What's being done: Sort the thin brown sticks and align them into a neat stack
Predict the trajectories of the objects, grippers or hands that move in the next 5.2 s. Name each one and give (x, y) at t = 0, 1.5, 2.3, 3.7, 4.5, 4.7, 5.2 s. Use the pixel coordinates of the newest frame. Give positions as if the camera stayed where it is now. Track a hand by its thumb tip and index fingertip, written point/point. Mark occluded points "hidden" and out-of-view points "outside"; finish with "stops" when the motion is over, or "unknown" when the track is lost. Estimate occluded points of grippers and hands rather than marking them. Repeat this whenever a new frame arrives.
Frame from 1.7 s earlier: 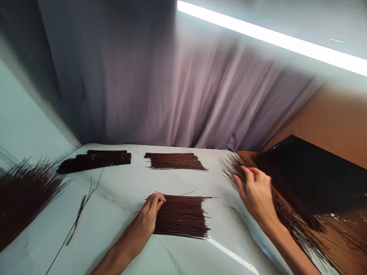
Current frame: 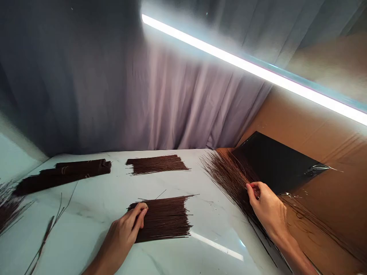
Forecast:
thin brown sticks twisted together: (148, 204) (149, 207) (149, 210) (155, 221) (157, 217) (158, 222) (156, 221)
left hand: (145, 211)/(147, 216) (148, 209)/(149, 219) (149, 206)/(151, 215) (157, 219)/(152, 244) (155, 213)/(157, 228) (157, 220)/(157, 238) (156, 215)/(155, 226)
right hand: (248, 185)/(250, 188) (174, 168)/(175, 163) (172, 220)/(169, 226) (165, 208)/(162, 219) (170, 224)/(169, 232) (169, 217)/(171, 228) (178, 213)/(179, 220)

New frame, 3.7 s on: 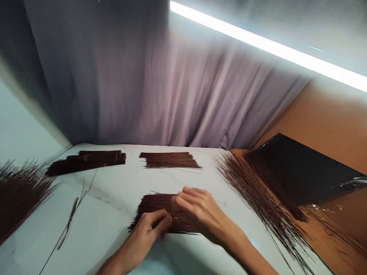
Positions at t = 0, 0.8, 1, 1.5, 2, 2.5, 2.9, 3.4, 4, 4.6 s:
thin brown sticks twisted together: (170, 215) (172, 211) (174, 216) (171, 215) (171, 220) (168, 214) (172, 218) (170, 215) (170, 214) (165, 205)
left hand: (172, 213)/(167, 236) (172, 207)/(173, 222) (173, 215)/(173, 231) (172, 209)/(169, 219) (175, 218)/(169, 228) (170, 212)/(166, 220) (174, 217)/(167, 225) (172, 213)/(166, 223) (171, 211)/(167, 222) (165, 199)/(166, 207)
right hand: (181, 204)/(178, 213) (184, 220)/(183, 227) (185, 213)/(186, 224) (193, 210)/(194, 217) (180, 199)/(168, 193) (182, 200)/(180, 204) (202, 193)/(197, 192) (206, 200)/(199, 200) (214, 180)/(208, 181) (161, 228)/(162, 239)

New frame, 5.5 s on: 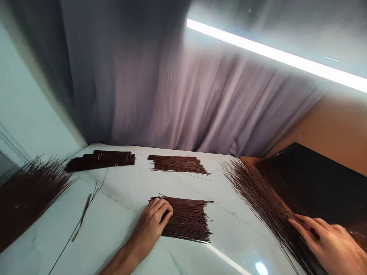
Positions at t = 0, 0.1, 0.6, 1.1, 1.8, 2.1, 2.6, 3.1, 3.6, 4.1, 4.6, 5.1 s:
thin brown sticks twisted together: hidden hidden hidden hidden (191, 199) (179, 212) (177, 212) (175, 212) (175, 215) (175, 215) (180, 219) (175, 215)
left hand: (171, 210)/(173, 217) (171, 210)/(173, 217) (163, 207)/(172, 209) (162, 203)/(168, 211) (172, 212)/(176, 215) (180, 216)/(180, 225) (177, 212)/(178, 224) (175, 207)/(175, 220) (175, 210)/(176, 225) (175, 209)/(175, 225) (183, 219)/(178, 238) (177, 215)/(171, 234)
right hand: (294, 224)/(295, 221) (287, 220)/(288, 214) (184, 166)/(183, 161) (185, 166)/(186, 161) (196, 205)/(191, 207) (182, 214)/(176, 215) (184, 217)/(179, 206) (182, 220)/(180, 221) (184, 220)/(184, 229) (182, 224)/(182, 233) (192, 223)/(185, 228) (189, 210)/(185, 214)

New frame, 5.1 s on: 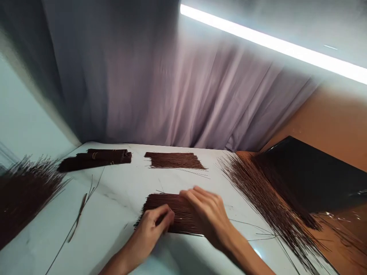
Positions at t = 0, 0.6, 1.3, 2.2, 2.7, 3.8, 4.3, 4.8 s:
left hand: (174, 211)/(170, 230) (172, 202)/(170, 219) (178, 214)/(175, 226) (175, 211)/(172, 222) (172, 208)/(168, 221) (167, 212)/(171, 214) stops
right hand: (186, 205)/(183, 210) (184, 223)/(183, 233) (195, 208)/(197, 215) (182, 197)/(181, 200) (209, 182)/(205, 171) (286, 195)/(283, 193) (285, 241)/(278, 234) (278, 193)/(279, 193)

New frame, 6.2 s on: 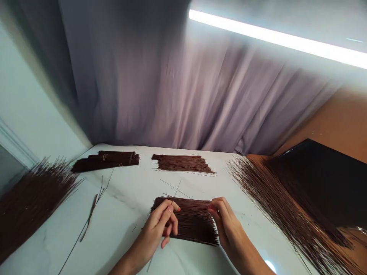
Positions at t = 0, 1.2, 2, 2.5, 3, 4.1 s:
thin brown sticks twisted together: (174, 201) (177, 205) (195, 232) (190, 228) (189, 225) (182, 218)
left hand: (176, 205)/(179, 213) (177, 205)/(180, 218) (198, 234)/(189, 259) (194, 228)/(182, 252) (192, 224)/(182, 248) (188, 218)/(181, 227)
right hand: (212, 209)/(208, 214) (199, 215)/(196, 221) (206, 218)/(202, 227) (203, 223)/(196, 231) (205, 233)/(194, 232) (208, 209)/(208, 219)

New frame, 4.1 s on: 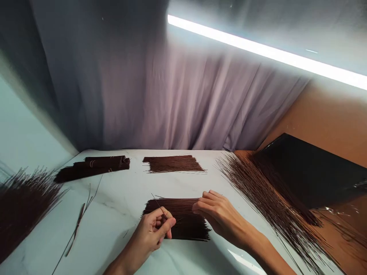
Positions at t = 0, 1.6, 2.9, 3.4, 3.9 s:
left hand: (178, 217)/(172, 227) (174, 215)/(176, 218) (169, 210)/(175, 213) (170, 207)/(171, 212) (165, 201)/(169, 208)

